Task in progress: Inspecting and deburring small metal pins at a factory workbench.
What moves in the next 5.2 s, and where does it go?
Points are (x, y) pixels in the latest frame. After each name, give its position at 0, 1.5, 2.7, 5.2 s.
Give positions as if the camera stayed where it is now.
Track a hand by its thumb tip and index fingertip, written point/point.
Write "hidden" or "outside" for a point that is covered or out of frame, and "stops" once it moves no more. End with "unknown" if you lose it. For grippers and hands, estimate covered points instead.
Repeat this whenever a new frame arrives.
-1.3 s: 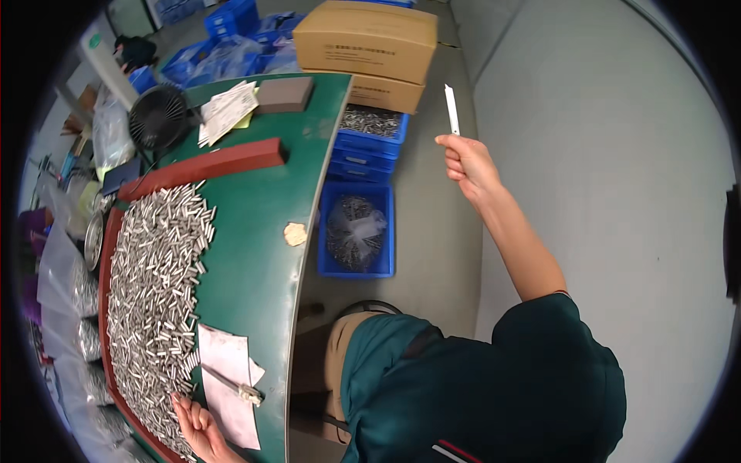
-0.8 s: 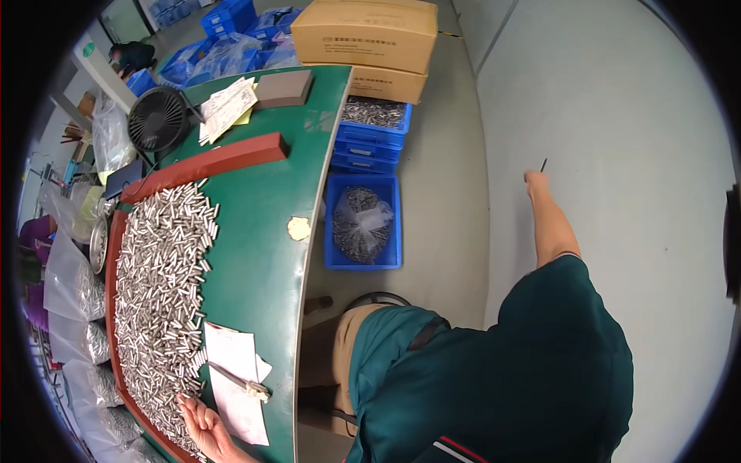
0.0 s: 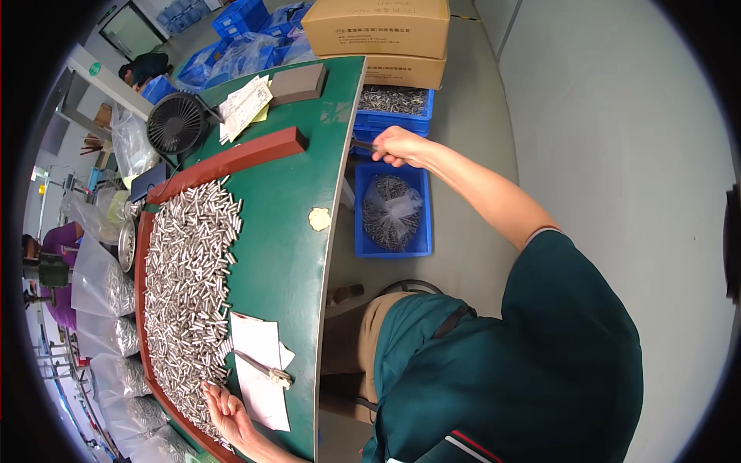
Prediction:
metal scraper with taped handle: (262, 367) (262, 367) (215, 331) (228, 338)
left hand: (201, 395)/(201, 381) (211, 388)/(217, 376) (201, 395)/(211, 390) (233, 372)/(224, 366)
right hand: (378, 152)/(374, 153) (320, 205)/(304, 198) (173, 325)/(188, 336) (190, 334)/(214, 344)

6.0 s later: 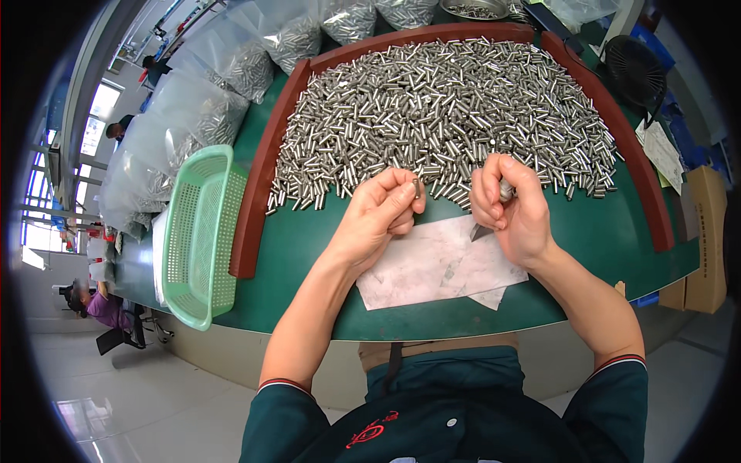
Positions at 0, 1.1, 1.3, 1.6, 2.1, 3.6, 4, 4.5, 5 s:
handful of small metal pins: (415, 190) hidden hidden hidden (408, 200) (402, 205) (400, 210) (295, 212) (209, 218)
left hand: (411, 185)/(418, 190) (425, 191)/(419, 194) (433, 195)/(424, 190) (428, 210)/(424, 203) (428, 198)/(427, 190) (407, 178)/(428, 179) (403, 179)/(427, 182) (184, 182)/(185, 182) (396, 201)/(393, 198)

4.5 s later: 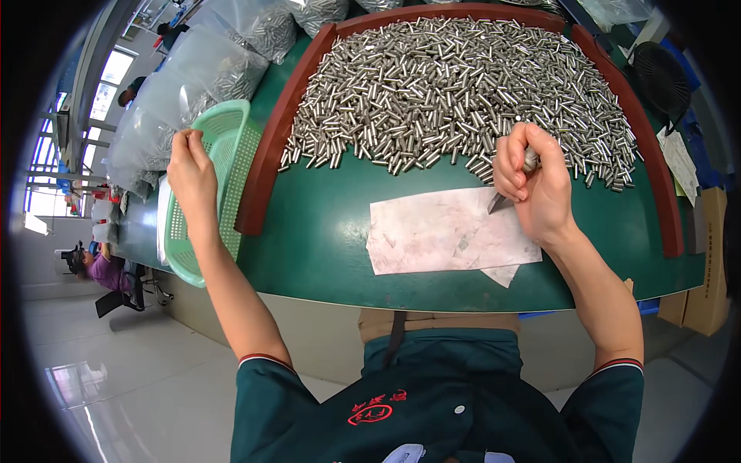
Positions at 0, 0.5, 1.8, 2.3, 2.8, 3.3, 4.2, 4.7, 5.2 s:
handful of small metal pins: (310, 166) (218, 169) stops
left hand: (196, 133)/(197, 134) (416, 166)/(413, 161) (263, 268)/(263, 272) (250, 325)/(239, 317) (389, 168)/(378, 164) (389, 168)/(390, 165) (388, 144)/(394, 133) (381, 139)/(396, 132) (378, 140)/(402, 136)

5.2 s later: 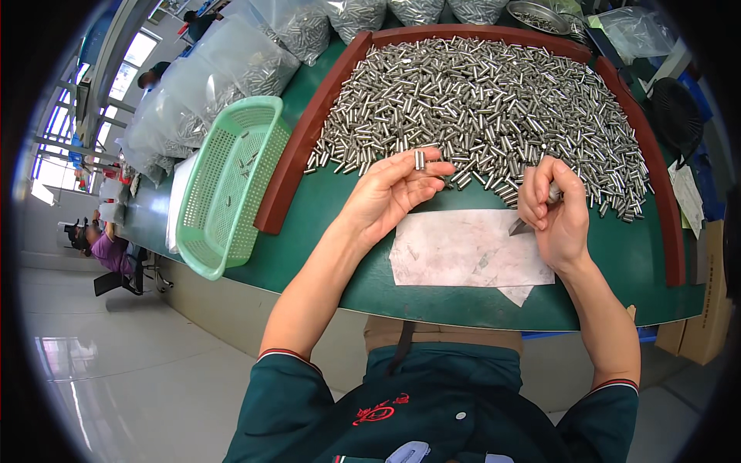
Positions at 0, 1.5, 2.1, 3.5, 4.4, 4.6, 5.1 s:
metal scraper with taped handle: hidden (555, 198) (522, 210) (520, 214) (522, 216) (532, 205) (523, 213)
small steel pin: (419, 160) hidden (465, 226) stops
left hand: (410, 154)/(433, 152) (470, 234)/(479, 226) (462, 231)/(456, 225) (463, 234)/(457, 228) (467, 237)/(463, 227) (468, 232)/(467, 220) (464, 234)/(465, 226)

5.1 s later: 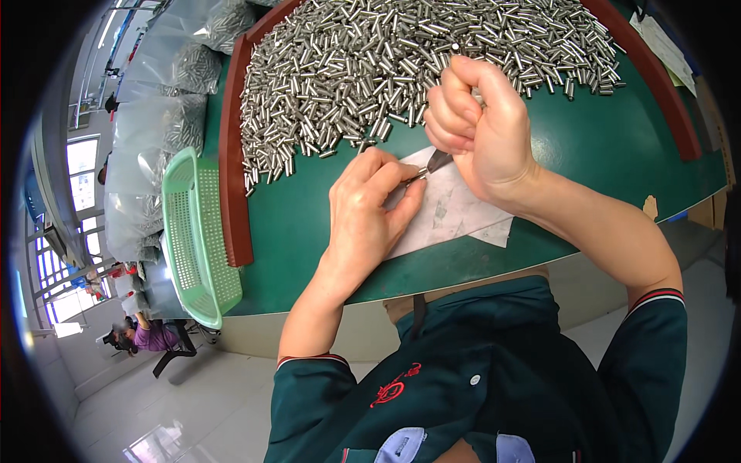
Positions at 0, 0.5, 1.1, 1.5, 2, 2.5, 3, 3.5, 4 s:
small steel pin: (416, 176) (416, 176) (418, 174) (419, 173) (422, 172) (396, 156) (367, 138) (314, 161) hidden
left hand: (413, 186)/(408, 177) (412, 184)/(408, 178) (413, 184)/(409, 177) (414, 184)/(409, 177) (415, 185)/(411, 181) (409, 176)/(405, 173) (355, 139)/(373, 129) (290, 127)/(313, 147) (365, 156)/(352, 143)

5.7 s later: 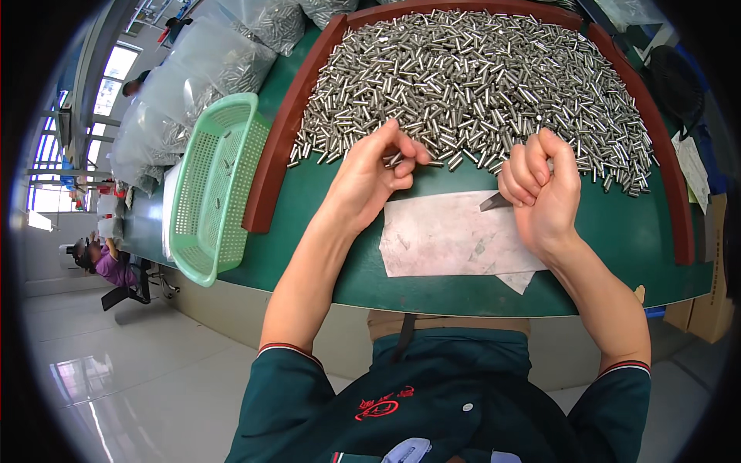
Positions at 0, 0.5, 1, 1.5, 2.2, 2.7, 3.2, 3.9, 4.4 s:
small steel pin: (435, 163) (444, 155) (424, 144) (426, 147) (465, 207) stops
left hand: (396, 127)/(413, 150) (435, 166)/(431, 162) (417, 145)/(424, 139) (419, 143)/(429, 144) (458, 212)/(452, 202) (457, 214)/(446, 210) stops

